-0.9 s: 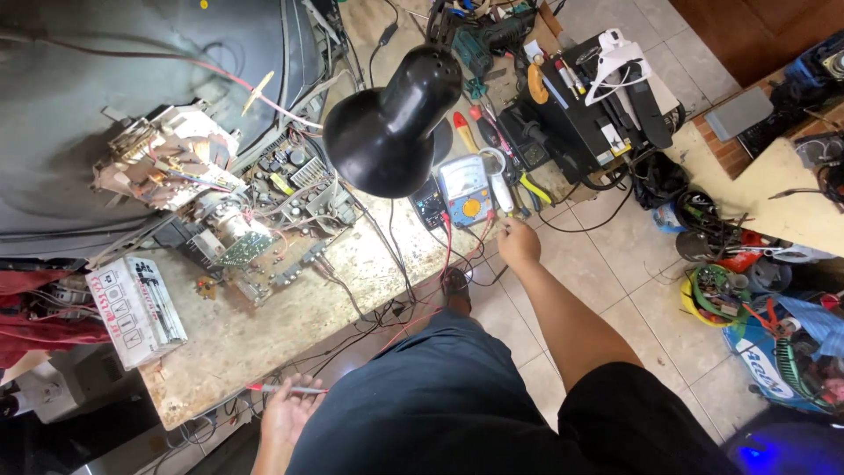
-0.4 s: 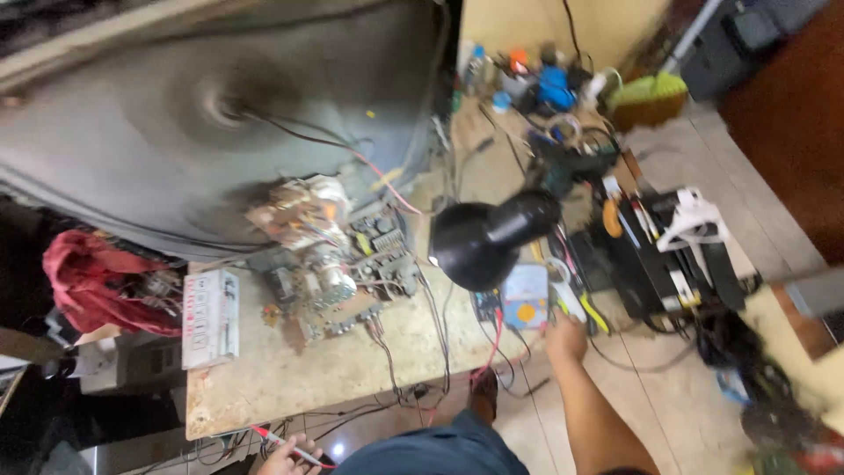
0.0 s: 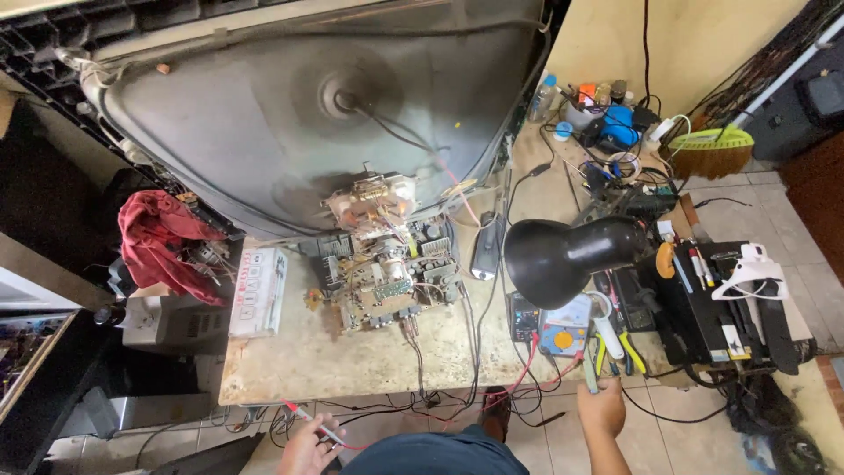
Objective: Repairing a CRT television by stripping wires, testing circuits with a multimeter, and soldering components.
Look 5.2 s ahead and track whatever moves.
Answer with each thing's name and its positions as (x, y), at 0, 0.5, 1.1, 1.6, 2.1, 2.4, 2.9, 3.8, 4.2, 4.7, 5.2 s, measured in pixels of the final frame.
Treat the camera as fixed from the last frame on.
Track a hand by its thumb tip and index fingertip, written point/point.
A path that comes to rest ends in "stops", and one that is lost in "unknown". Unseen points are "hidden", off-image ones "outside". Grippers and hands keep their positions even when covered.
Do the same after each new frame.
slim yellowish utility knife: (589, 373) (592, 397) (464, 347) (466, 340) stops
right hand: (584, 383)/(596, 384) (584, 404)/(590, 420) (456, 363)/(465, 357) (457, 355)/(466, 351) stops

